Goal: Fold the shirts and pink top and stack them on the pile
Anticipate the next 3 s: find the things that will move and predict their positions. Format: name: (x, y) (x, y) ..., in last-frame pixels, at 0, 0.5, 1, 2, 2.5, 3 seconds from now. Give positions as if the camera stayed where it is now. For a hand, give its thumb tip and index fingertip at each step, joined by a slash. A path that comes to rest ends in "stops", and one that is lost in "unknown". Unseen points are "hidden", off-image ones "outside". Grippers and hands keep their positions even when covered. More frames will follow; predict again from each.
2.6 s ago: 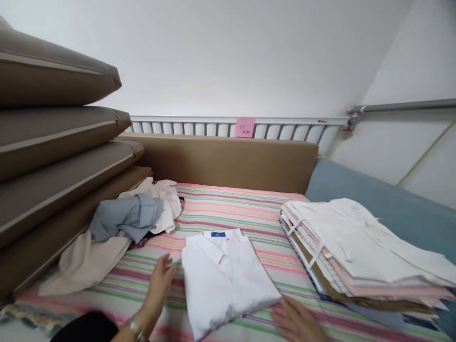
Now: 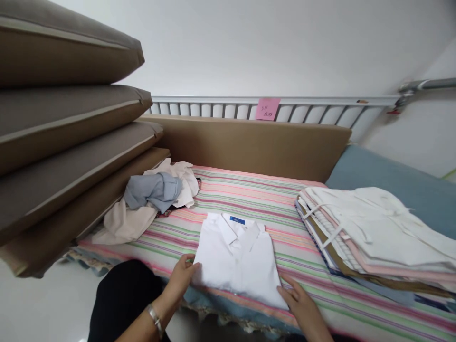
white collared shirt with blue label: (237, 258) (237, 261) (233, 254) (233, 254) (233, 238) (279, 232)
left hand: (200, 260)/(196, 256) (200, 262)/(199, 248) (228, 273)/(233, 252) unknown
right hand: (278, 282)/(276, 272) (281, 289)/(276, 274) (249, 271)/(251, 253) (269, 253)/(269, 249) (259, 245)/(259, 246) (312, 243)/(303, 235)

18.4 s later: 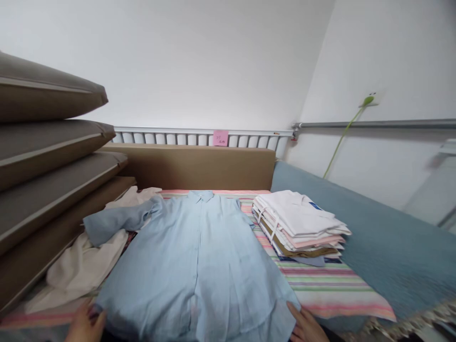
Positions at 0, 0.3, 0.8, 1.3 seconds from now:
right hand: (285, 300)/(284, 302) (279, 301)/(280, 298) (245, 341)/(235, 319) (216, 319)/(205, 312)

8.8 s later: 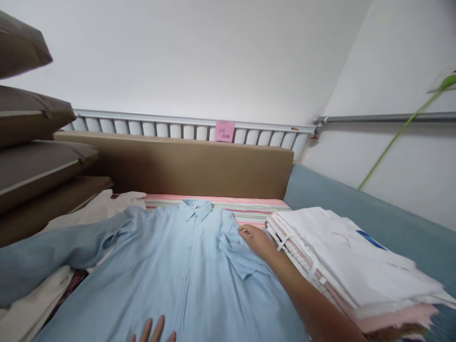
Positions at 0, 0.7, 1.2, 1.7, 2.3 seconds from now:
light blue button-up shirt: (187, 280) (188, 288) (185, 304) (189, 286) (189, 284)
right hand: (250, 230)/(245, 228) (281, 220)/(280, 223) (229, 244)/(226, 231) (230, 257)/(233, 245) (224, 248)/(225, 239)

